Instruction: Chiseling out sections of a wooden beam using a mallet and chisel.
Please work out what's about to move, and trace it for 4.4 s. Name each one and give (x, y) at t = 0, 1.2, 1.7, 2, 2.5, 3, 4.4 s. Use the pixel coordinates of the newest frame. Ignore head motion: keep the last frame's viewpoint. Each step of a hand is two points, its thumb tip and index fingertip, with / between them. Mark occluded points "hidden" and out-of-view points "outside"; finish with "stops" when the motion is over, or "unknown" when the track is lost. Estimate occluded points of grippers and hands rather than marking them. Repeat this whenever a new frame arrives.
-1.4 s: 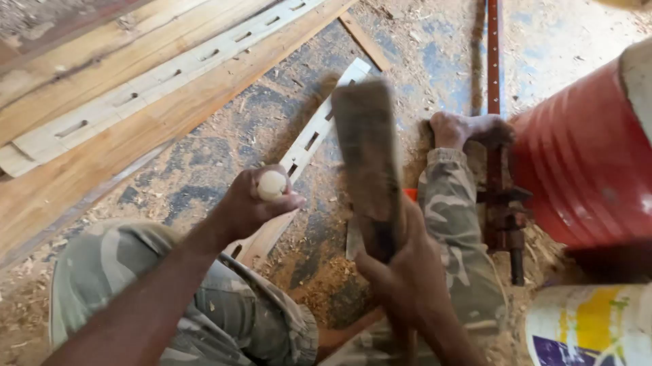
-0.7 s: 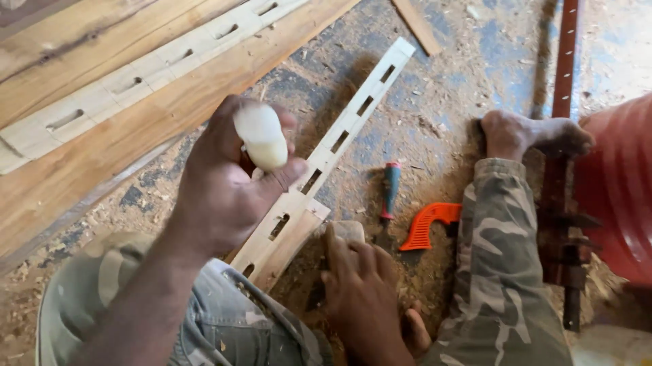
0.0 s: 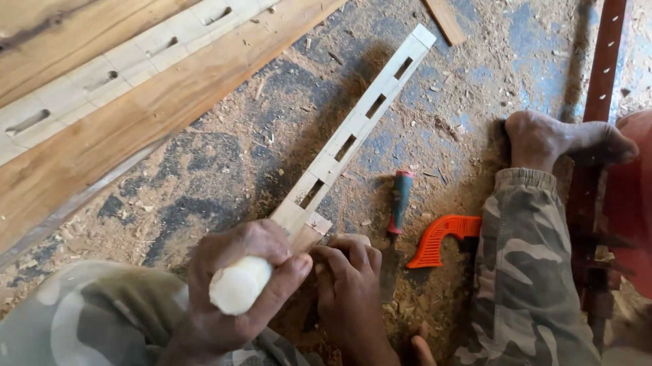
wooden mallet: (346, 269) (346, 310) (345, 310) (421, 276) (413, 223) outside (344, 207)
white-handled chisel: (244, 283) (267, 295) (265, 290) (280, 206) (285, 222) (293, 209) (299, 229)
left hand: (303, 261)/(283, 262) (310, 269)/(300, 270) (314, 260)/(299, 267) (320, 208)/(308, 223) (321, 235)/(309, 239) (331, 220)/(323, 226) (328, 240)/(331, 236)
right hand: (320, 266)/(319, 250) (337, 347)/(371, 306) (333, 356)/(361, 300) (393, 348)/(439, 264) (454, 319)/(507, 212) (530, 290)/(565, 235) (413, 291)/(443, 209)

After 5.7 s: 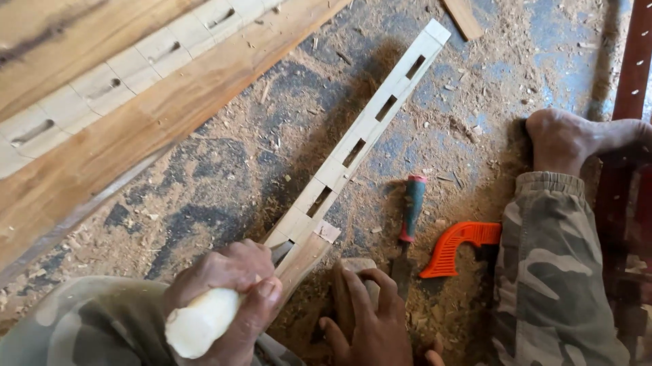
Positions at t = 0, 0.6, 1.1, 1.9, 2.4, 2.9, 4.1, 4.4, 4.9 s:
wooden mallet: (354, 305) (358, 328) (346, 328) (248, 333) hidden hidden hidden outside (462, 285)
white-handled chisel: (216, 310) (204, 290) (203, 291) (220, 315) (262, 233) (281, 232) (295, 219) (289, 235) (306, 210)
left hand: (274, 283)/(255, 294) (256, 278)/(243, 279) (252, 282)/(241, 286) (282, 312)/(272, 306) (309, 248)/(301, 244) (327, 255)/(316, 261) (333, 245)/(319, 253) (323, 244)/(320, 220) (352, 240)/(333, 236)
right hand: (328, 329)/(349, 266) outside/(357, 310) unknown

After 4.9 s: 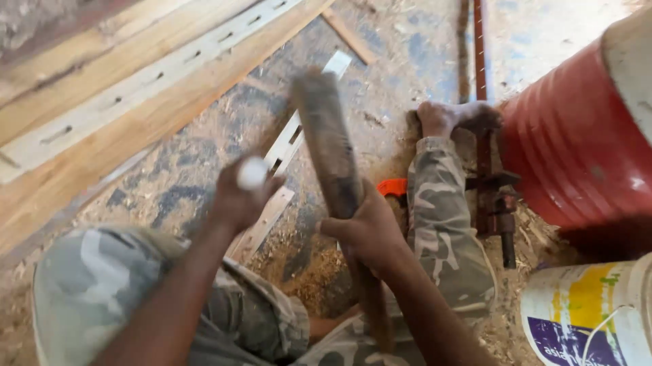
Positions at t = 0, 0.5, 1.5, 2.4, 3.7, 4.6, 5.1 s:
wooden mallet: (334, 168) (325, 203) (310, 256) (323, 266) (257, 87) (294, 138) (296, 117)
white-handled chisel: (252, 174) (287, 139) (199, 184) stops
chisel with green and red handle: (340, 206) (340, 206) (272, 127) (247, 169) (257, 180) (273, 178) (270, 179)
left hand: (282, 180)/(270, 181) (301, 153)/(289, 141) (257, 113)/(269, 118) (268, 164)/(256, 178) (277, 182)/(262, 190) (286, 186)/(279, 196) (285, 178)/(281, 187)

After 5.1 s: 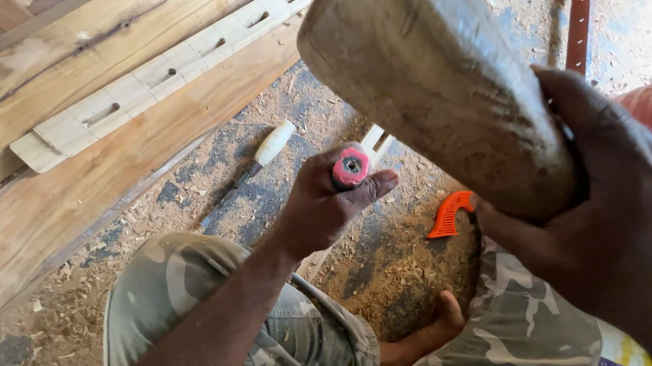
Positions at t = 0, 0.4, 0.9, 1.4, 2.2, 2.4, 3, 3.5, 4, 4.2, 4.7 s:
wooden mallet: (458, 112) (388, 148) (488, 86) (378, 173) (388, 177) (425, 171) (417, 175) (397, 289) (413, 278) (458, 257) (466, 189)
chisel with green and red handle: (349, 170) (341, 191) (364, 188) (361, 213) (352, 213) (324, 159) (361, 191) (413, 164) (413, 181) (409, 179) (392, 204)
left hand: (390, 182)/(381, 192) (387, 193)/(379, 192) (395, 207)/(371, 208) (408, 226)/(402, 197) (397, 226)/(392, 196) (355, 172)/(339, 180) (392, 210)/(387, 192) (443, 202)/(417, 188) (433, 212)/(416, 193) (430, 211)/(416, 196) (426, 232)/(432, 213)
right hand: (474, 207)/(514, 90) (462, 206)/(455, 112) (470, 194)/(515, 59) (431, 214)/(454, 130) (412, 250)/(449, 161) (425, 251)/(476, 155) (425, 252)/(480, 164) (388, 341)/(394, 302) (414, 326)/(431, 290) (438, 307)/(475, 275) (472, 263)/(532, 181)

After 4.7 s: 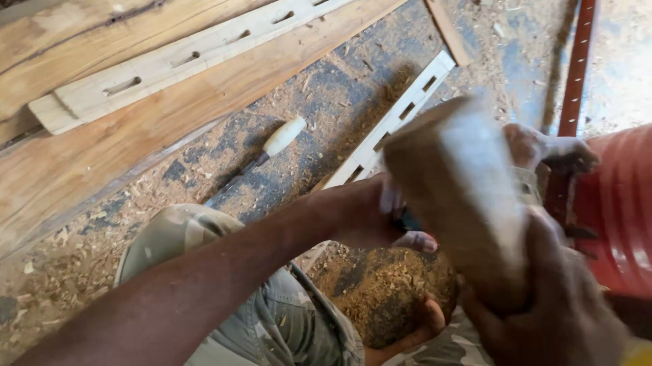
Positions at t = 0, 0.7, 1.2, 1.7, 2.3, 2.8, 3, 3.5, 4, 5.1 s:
wooden mallet: (474, 213) (461, 191) (431, 181) (451, 223) (393, 307) (396, 299) (432, 297) (466, 201) (467, 207) (424, 247)
chisel with green and red handle: (404, 219) (452, 242) (453, 276) (431, 269) (467, 307) (421, 275) (414, 267) (408, 254) (409, 259) (456, 293)
left hand: (435, 250)/(441, 232) (428, 263)/(424, 241) (404, 274)/(395, 250) (395, 274)/(395, 250) (434, 299)/(416, 266) (428, 284)/(420, 259) (424, 277)/(425, 253) (420, 268)/(421, 247) (412, 272)/(413, 252) (394, 275)/(403, 259)
right hand: (471, 285)/(538, 214) (468, 270)/(550, 203) (467, 281)/(556, 199) (457, 304)/(530, 232) (379, 351)/(391, 319) (379, 343)/(394, 316) (404, 337)/(439, 304) (461, 294)/(543, 238) (452, 294)/(543, 218) (407, 311)/(451, 257)

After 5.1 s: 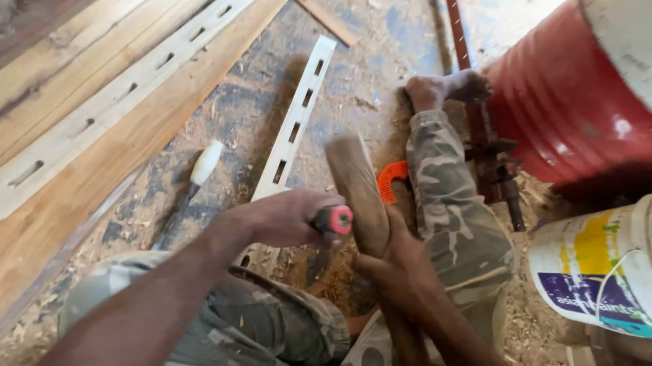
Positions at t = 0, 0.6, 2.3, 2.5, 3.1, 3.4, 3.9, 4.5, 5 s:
wooden mallet: (365, 208) (343, 256) hidden (335, 276) (317, 141) (306, 172) (330, 159) (343, 242) hidden
white-handled chisel: (196, 184) (214, 148) (247, 159) (262, 165) (303, 194) (286, 197) (250, 203) (276, 157) (234, 147)
chisel with green and red handle: (329, 220) (344, 157) (346, 170) stops
left hand: (334, 240)/(339, 223) (224, 152)/(202, 140) (280, 170)/(269, 175) (294, 183)/(284, 191) (320, 212)/(312, 203) (321, 213)/(322, 191) (279, 224)/(266, 223) (301, 194)/(296, 189) (282, 157)/(269, 164)
right hand: (357, 265)/(382, 206) (353, 183)/(358, 186) unknown

